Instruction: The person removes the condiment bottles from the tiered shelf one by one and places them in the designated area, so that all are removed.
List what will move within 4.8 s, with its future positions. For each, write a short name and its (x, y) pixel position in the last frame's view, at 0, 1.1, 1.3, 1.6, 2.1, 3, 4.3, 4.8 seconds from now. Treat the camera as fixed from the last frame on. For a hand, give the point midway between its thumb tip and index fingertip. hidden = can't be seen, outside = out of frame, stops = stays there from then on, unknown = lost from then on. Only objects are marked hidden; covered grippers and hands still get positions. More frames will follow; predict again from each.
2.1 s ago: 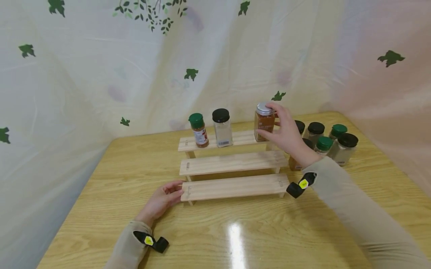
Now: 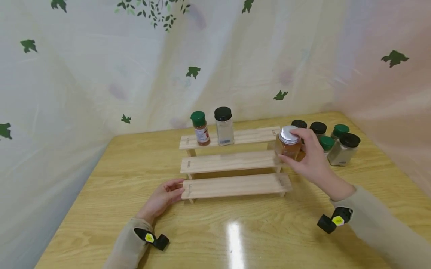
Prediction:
silver-lidded jar of brown spice: (288, 143) (311, 173) stops
right hand: (285, 142) (309, 171) (307, 171) (306, 170) (308, 171) (309, 168) (281, 144) (258, 137)

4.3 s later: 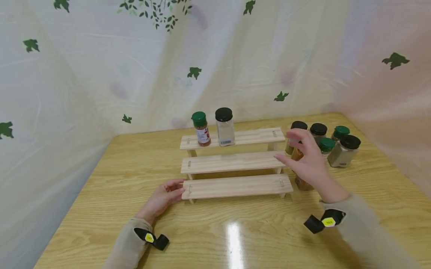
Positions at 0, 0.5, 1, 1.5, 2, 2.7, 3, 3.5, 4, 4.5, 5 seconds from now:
black-lidded jar of white seasoning: (225, 127) (225, 127) (225, 127) (225, 127) (225, 126) (225, 125) (224, 125) (226, 129) (228, 132) (230, 133) (242, 138)
right hand: (282, 145) (258, 137) (239, 127) (227, 123) (225, 125) (224, 124) (223, 124) (224, 128) (226, 132) (229, 134) (242, 139)

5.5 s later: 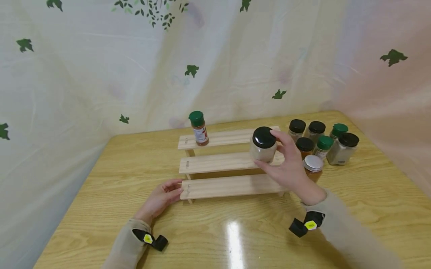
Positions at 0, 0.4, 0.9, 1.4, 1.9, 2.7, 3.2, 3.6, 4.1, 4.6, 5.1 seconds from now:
black-lidded jar of white seasoning: (263, 146) (290, 147) (339, 137) (344, 148) (337, 158) (334, 163) stops
right hand: (262, 146) (293, 147) (343, 139) (347, 148) (337, 156) (334, 159) (334, 160) (334, 161) (339, 154) (334, 128) (268, 117)

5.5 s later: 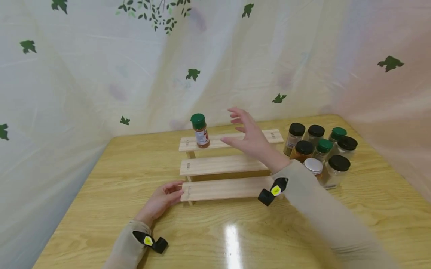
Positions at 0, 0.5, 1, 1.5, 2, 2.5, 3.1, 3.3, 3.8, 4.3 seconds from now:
green-capped bottle of red spice: (200, 131) (200, 131) (200, 131) (202, 131) (224, 130) (274, 136) (351, 140) (367, 143) (369, 162) (358, 171)
right hand: (225, 124) (199, 127) (198, 129) (201, 128) (224, 128) (277, 133) (354, 137) (371, 138) (374, 156) (362, 165)

